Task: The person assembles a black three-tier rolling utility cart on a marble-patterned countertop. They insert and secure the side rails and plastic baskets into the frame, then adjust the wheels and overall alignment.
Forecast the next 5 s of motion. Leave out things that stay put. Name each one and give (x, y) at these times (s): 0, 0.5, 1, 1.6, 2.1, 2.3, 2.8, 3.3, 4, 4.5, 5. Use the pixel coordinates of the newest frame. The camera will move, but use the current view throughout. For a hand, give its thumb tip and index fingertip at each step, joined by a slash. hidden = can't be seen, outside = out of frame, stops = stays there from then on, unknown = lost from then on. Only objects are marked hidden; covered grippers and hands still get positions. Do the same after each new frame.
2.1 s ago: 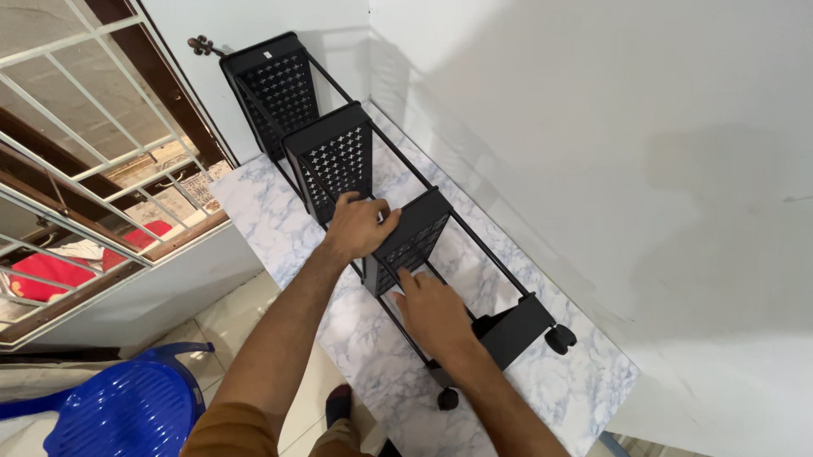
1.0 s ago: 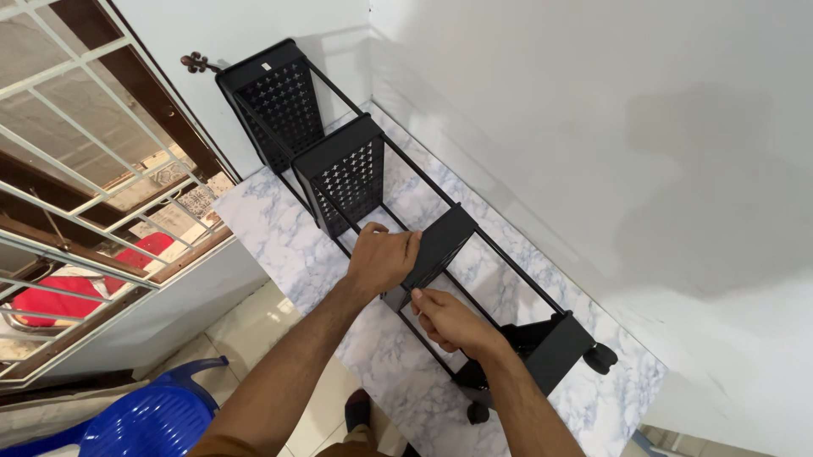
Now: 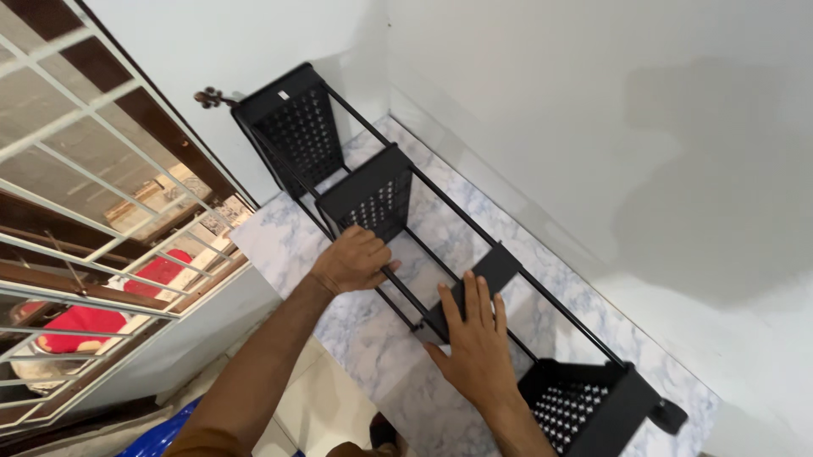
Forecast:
black rolling utility cart: (423, 254) (422, 249) (421, 247) (423, 246) (422, 247) (420, 248) (417, 254) (425, 254) (443, 298) (459, 330) (476, 331)
left hand: (397, 263)/(375, 265) (387, 269)/(378, 267) (384, 272)/(382, 267) (407, 285)/(398, 286) (392, 294)/(384, 289) (396, 295)/(393, 288) (403, 292)/(420, 263) (364, 246)/(335, 214) (382, 250)/(367, 217) (420, 264)/(409, 221) (441, 271)/(431, 233)
right hand: (426, 346)/(444, 282) (430, 342)/(443, 281) (431, 338)/(443, 281) (431, 339)/(444, 281) (431, 338)/(442, 282) (429, 336)/(445, 280) (455, 354)/(473, 333) (467, 349)/(477, 337) (539, 348)/(548, 337) (593, 346)/(598, 334) (598, 340)/(601, 330)

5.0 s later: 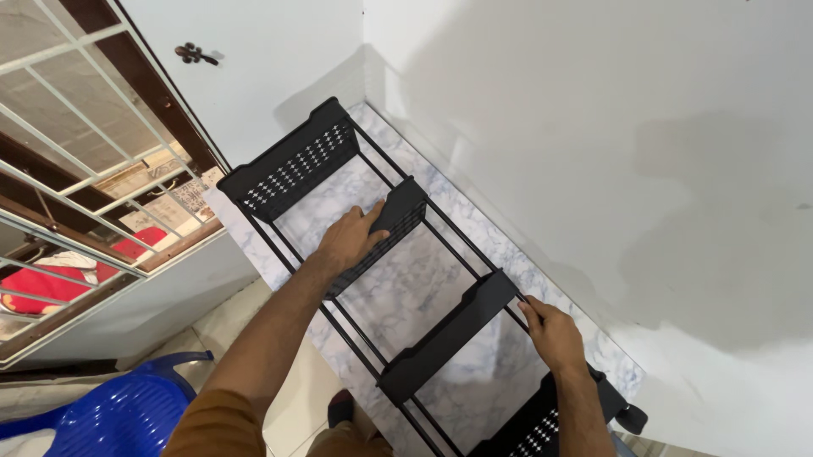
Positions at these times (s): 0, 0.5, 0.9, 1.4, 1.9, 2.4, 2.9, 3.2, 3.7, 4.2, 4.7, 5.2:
black rolling utility cart: (413, 289) (415, 289) (420, 285) (421, 284) (420, 281) (405, 276) (398, 276) (397, 276) (403, 277) (409, 280) (412, 278) (413, 274)
left hand: (386, 235)/(381, 201) (392, 237)/(381, 205) (395, 236)/(385, 208) (400, 233)/(390, 205) (374, 230)/(370, 209) (292, 252)/(304, 241) (284, 274)/(298, 255) (299, 265)/(299, 257) (301, 269)/(296, 263) (284, 236)/(284, 225) (299, 231)/(278, 235) (293, 236)/(289, 231)
right hand: (522, 305)/(529, 299) (523, 300)/(528, 293) (526, 298)/(532, 294) (527, 297)/(533, 293) (501, 294)/(517, 277) (365, 312)/(375, 300) (338, 321)/(352, 315) (338, 315)/(350, 313) (347, 318)/(356, 318) (355, 323)/(364, 327) stops

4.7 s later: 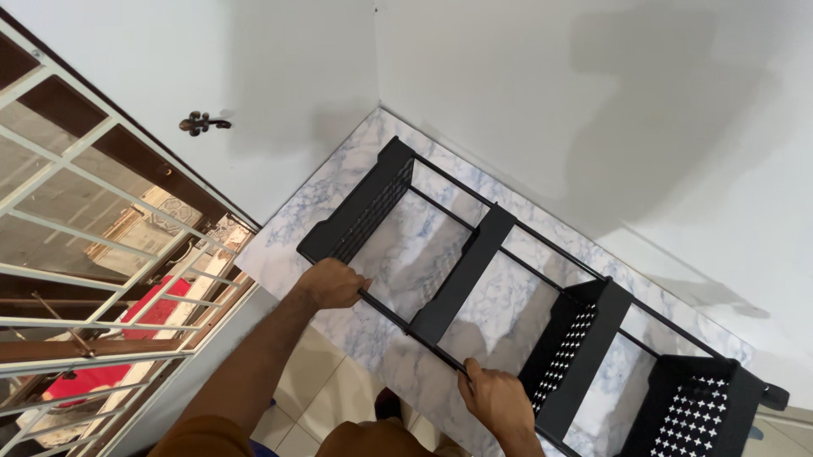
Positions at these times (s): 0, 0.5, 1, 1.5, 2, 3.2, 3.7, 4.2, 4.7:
left hand: (367, 284)/(344, 292) (364, 292)/(355, 286) (400, 320)/(396, 318) (399, 326)/(392, 322) (425, 360)/(447, 330) (501, 397)/(490, 404) (487, 409)/(486, 410) (496, 411)/(495, 401) (479, 406)/(474, 406)
right hand: (461, 375)/(472, 373) (461, 373)/(473, 374) (460, 370)/(472, 371) (459, 376)/(472, 375) (477, 399)/(487, 364) outside outside outside outside

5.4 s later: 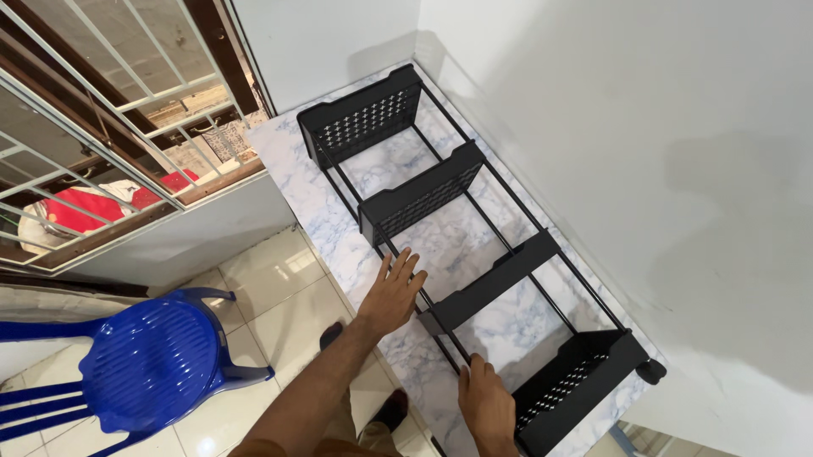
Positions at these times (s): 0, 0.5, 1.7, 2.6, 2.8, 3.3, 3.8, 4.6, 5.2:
black rolling utility cart: (453, 236) (449, 236) (455, 234) (459, 236) (462, 234) (463, 236) (469, 237) stops
left hand: (413, 295)/(423, 271) (418, 307)/(414, 280) (440, 303)/(412, 283) (445, 300)/(420, 277) (445, 298)/(419, 277) (445, 295)/(421, 276) (468, 315)/(459, 278) (469, 312)/(456, 274) (467, 312)/(453, 268)
right hand: (462, 369)/(474, 362) (453, 361)/(460, 374) (441, 333)/(441, 347) (460, 350)/(471, 356) (464, 346)/(469, 359) (458, 356)/(471, 345) (475, 366)/(483, 356) (486, 378)/(490, 361) (558, 352)/(565, 329)

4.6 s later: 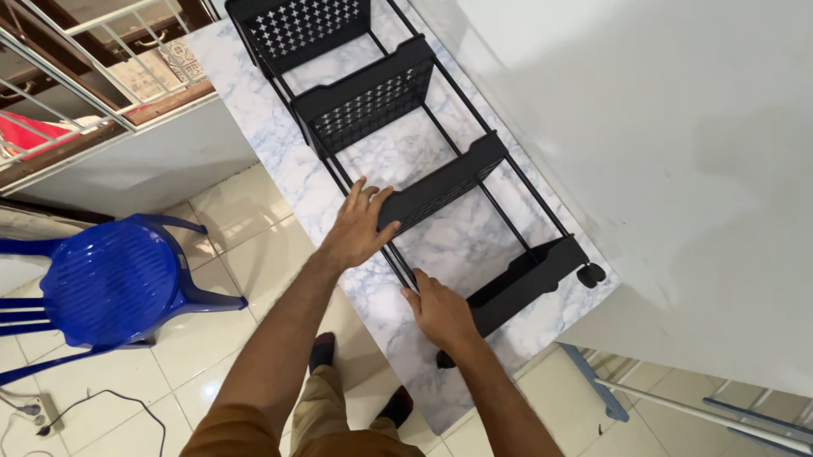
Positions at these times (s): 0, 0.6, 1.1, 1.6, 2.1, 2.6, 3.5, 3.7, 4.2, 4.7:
left hand: (398, 226)/(389, 189) (397, 227)/(387, 182) (428, 221)/(423, 173) (433, 184)/(428, 168) (427, 173)/(418, 180) (427, 173)/(418, 182) (431, 181)/(421, 189) (437, 182)/(433, 181) (406, 198)/(414, 194) (333, 211)/(342, 204)
right hand: (406, 290)/(417, 277) (482, 269)/(493, 247) (494, 208)/(513, 180) (490, 185)/(505, 176) (494, 168)/(496, 195) (493, 189)/(508, 160) (506, 189)/(512, 189) (497, 209)/(520, 183) (416, 277)/(427, 257) (381, 267)/(390, 246)

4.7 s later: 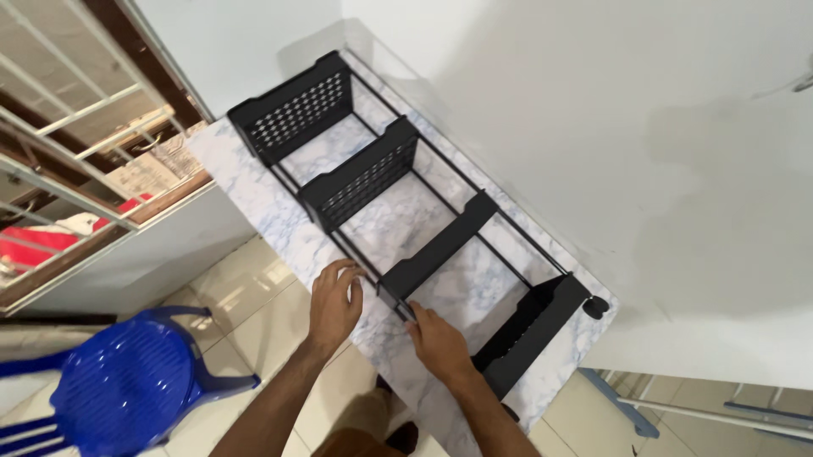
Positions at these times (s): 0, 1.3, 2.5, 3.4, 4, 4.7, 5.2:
left hand: (356, 282)/(363, 273) (323, 192)/(306, 193) (324, 197)/(304, 204) (333, 184)/(323, 183) (373, 155)/(373, 153) (380, 145)/(379, 148) (378, 148)/(377, 150)
right hand: (409, 325)/(413, 303) (339, 241)/(346, 226) (337, 235)/(343, 230) (376, 217)/(367, 223) (415, 168)/(417, 168) (424, 152)/(432, 145) (424, 142)/(425, 156)

